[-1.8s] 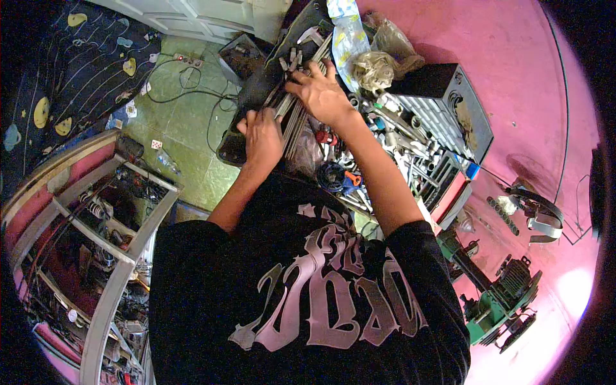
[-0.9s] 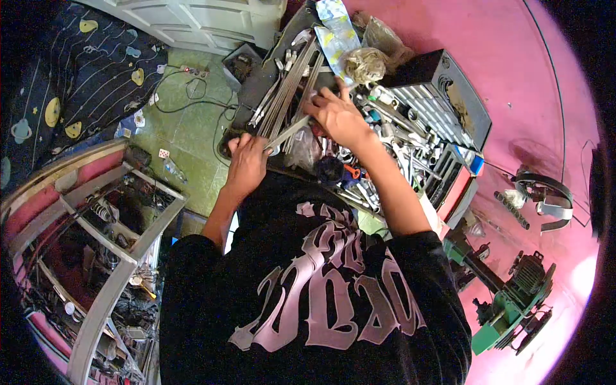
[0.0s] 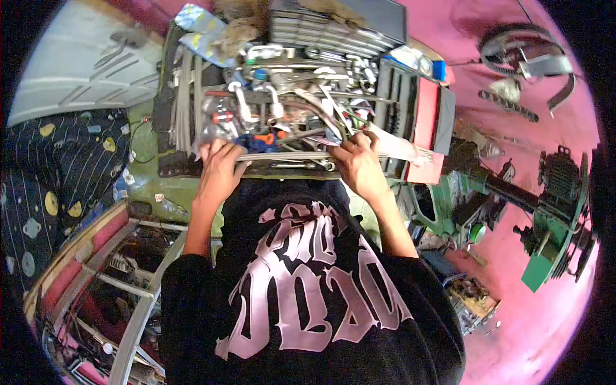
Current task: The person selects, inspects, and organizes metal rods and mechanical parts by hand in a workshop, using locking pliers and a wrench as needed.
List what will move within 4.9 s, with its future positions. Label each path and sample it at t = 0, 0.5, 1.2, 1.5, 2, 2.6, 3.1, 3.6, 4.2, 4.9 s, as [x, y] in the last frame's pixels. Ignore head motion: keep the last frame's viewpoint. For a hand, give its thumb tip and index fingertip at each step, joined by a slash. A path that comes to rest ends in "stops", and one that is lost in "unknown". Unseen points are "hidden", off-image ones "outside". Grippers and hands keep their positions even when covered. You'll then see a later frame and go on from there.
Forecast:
plastic sleeve of welding rods: [395, 145] [395, 145] [402, 151] [398, 149] [405, 150] [407, 151] [407, 151] [408, 151] [404, 150] [393, 147]
bunch of thin metal rods: [289, 156] [396, 176] [436, 183] [432, 183] [435, 180] [435, 178] [432, 173] [431, 174] [430, 170] hidden
left hand: [247, 165]/[243, 153] [345, 161]/[349, 148] [421, 160]/[425, 154] [415, 163]/[419, 155] [419, 155]/[423, 150] [420, 156]/[424, 152] [415, 152]/[421, 147] [419, 158]/[425, 154] [424, 166]/[429, 161] [422, 162]/[427, 156]
right hand: [340, 163]/[331, 151] [429, 199]/[430, 190] [453, 207]/[455, 202] [451, 205]/[452, 201] [450, 195]/[451, 190] [449, 191]/[450, 187] [445, 185]/[446, 182] [444, 188]/[445, 183] [437, 178]/[438, 171] [416, 160]/[419, 150]

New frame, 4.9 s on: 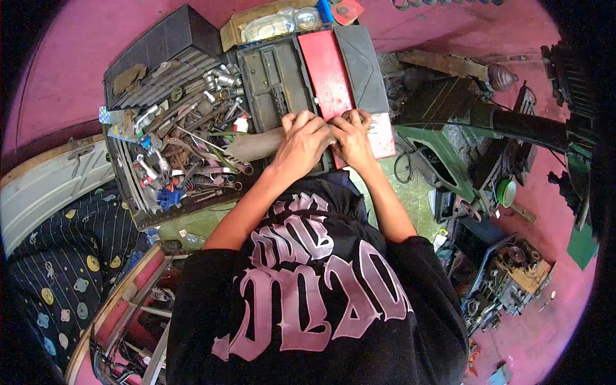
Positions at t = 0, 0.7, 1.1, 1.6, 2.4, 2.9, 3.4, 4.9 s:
plastic sleeve of welding rods: [289, 140] [299, 139] [281, 143] [281, 143] [281, 143] [281, 143] [281, 143] [306, 137]
bunch of thin metal rods: hidden hidden hidden hidden [130, 173] [132, 189] [127, 209] [393, 156]
left hand: [326, 144]/[328, 133] [298, 156]/[296, 136] [217, 162]/[205, 151] [142, 192]/[136, 192] [145, 195]/[145, 193] [136, 211]/[135, 210] [133, 239]/[133, 236] [316, 133]/[325, 127]
right hand: [331, 140]/[326, 128] [340, 151]/[343, 128] [344, 143]/[347, 124] [199, 150]/[181, 143] [131, 160]/[128, 159] [129, 166]/[131, 164] [127, 185]/[122, 184] [437, 186]/[437, 177]

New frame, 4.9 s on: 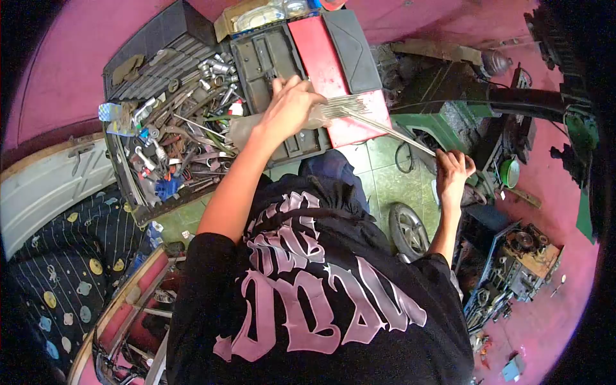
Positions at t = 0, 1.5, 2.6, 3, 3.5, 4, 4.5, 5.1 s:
plastic sleeve of welding rods: [300, 117] [284, 122] stops
bunch of thin metal rods: hidden hidden [125, 168] [125, 168] [123, 165] [125, 168] [126, 186] [143, 199]
left hand: [310, 110]/[318, 103] [305, 108]/[311, 102] [144, 193]/[133, 194] [145, 189]/[133, 189] [133, 187]/[132, 185] [136, 188]/[133, 187] [135, 207]/[130, 205] [146, 219]/[142, 213]
right hand: [438, 159]/[437, 150] [319, 111]/[316, 101] [201, 128]/[187, 117] [142, 170]/[130, 164] [127, 157]/[125, 155] [126, 156]/[124, 155] [127, 168]/[124, 169] [151, 177]/[145, 174]

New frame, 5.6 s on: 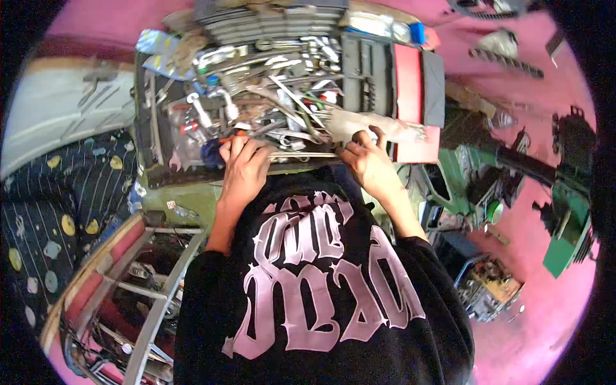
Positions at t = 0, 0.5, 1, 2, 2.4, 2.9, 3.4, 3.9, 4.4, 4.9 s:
plastic sleeve of welding rods: [366, 126] [366, 126] [379, 129] [373, 127] stops
bunch of thin metal rods: [302, 155] [436, 155] [435, 155] hidden hidden hidden hidden hidden hidden hidden
small bunch of thin metal rods: [154, 120] [154, 120] [154, 120] [154, 120] [154, 120] [154, 120] [154, 120] [154, 120] [154, 134] [152, 155]
left hand: [269, 161]/[271, 150] [378, 129]/[383, 116] [400, 137]/[407, 132] [410, 135]/[415, 130] [407, 136]/[411, 130] [344, 132]/[344, 122] [178, 151]/[170, 149] [168, 157]/[159, 157] [162, 159]/[158, 157] [155, 181]/[153, 178]
right hand: [348, 160]/[342, 151] [462, 181]/[462, 171] [460, 179]/[460, 173] [410, 140]/[408, 132] [400, 135]/[401, 124] [418, 139]/[425, 125] [349, 99]/[345, 82] [185, 137]/[177, 132] [161, 133]/[154, 132] [160, 136]/[154, 138]

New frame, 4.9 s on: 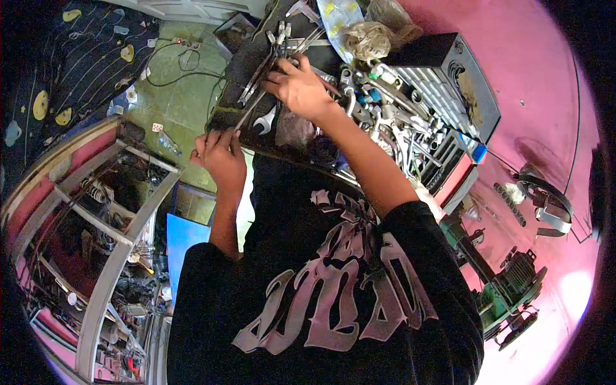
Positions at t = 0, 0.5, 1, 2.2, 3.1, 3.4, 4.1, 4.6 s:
small bunch of thin metal rods: [256, 104] [277, 132] [374, 179] [437, 234] hidden hidden hidden hidden
left hand: [236, 134]/[233, 128] [226, 165]/[224, 161] [313, 171]/[315, 163] [434, 216]/[438, 215] [437, 219]/[439, 218] [427, 214]/[441, 205] [412, 191]/[420, 186] [412, 200]/[421, 195]
right hand: [279, 91]/[265, 83] [324, 112]/[312, 102] [409, 190]/[410, 180] [439, 255]/[441, 252] [433, 218]/[437, 213] [430, 211]/[437, 206] [421, 208]/[437, 199] [425, 210]/[430, 206]

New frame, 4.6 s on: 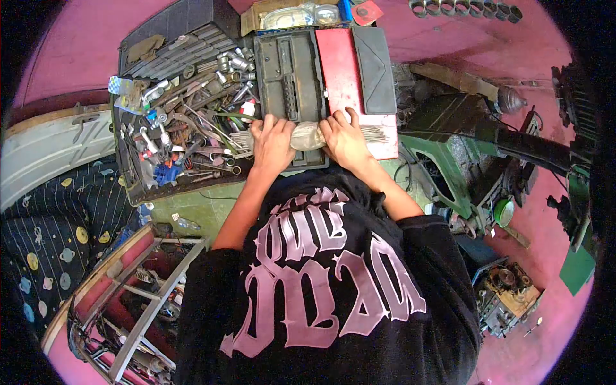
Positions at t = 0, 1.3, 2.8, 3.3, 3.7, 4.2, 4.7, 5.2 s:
plastic sleeve of welding rods: [306, 137] [333, 69] [302, 9] [305, 8] [308, 8] [310, 7] [308, 7] [299, 9]
left hand: [287, 143]/[290, 128] [307, 75]/[312, 59] [289, 29]/outside [302, 21]/outside [293, 21]/[289, 2] [293, 20]/[285, 1] [290, 23]/outside [306, 144]/[296, 120]
right hand: [325, 138]/[325, 128] [353, 82]/[354, 64] [320, 22]/outside [312, 21]/outside [330, 13]/[333, 9] [341, 17]/outside [332, 26]/[347, 0] [337, 118]/[343, 89]

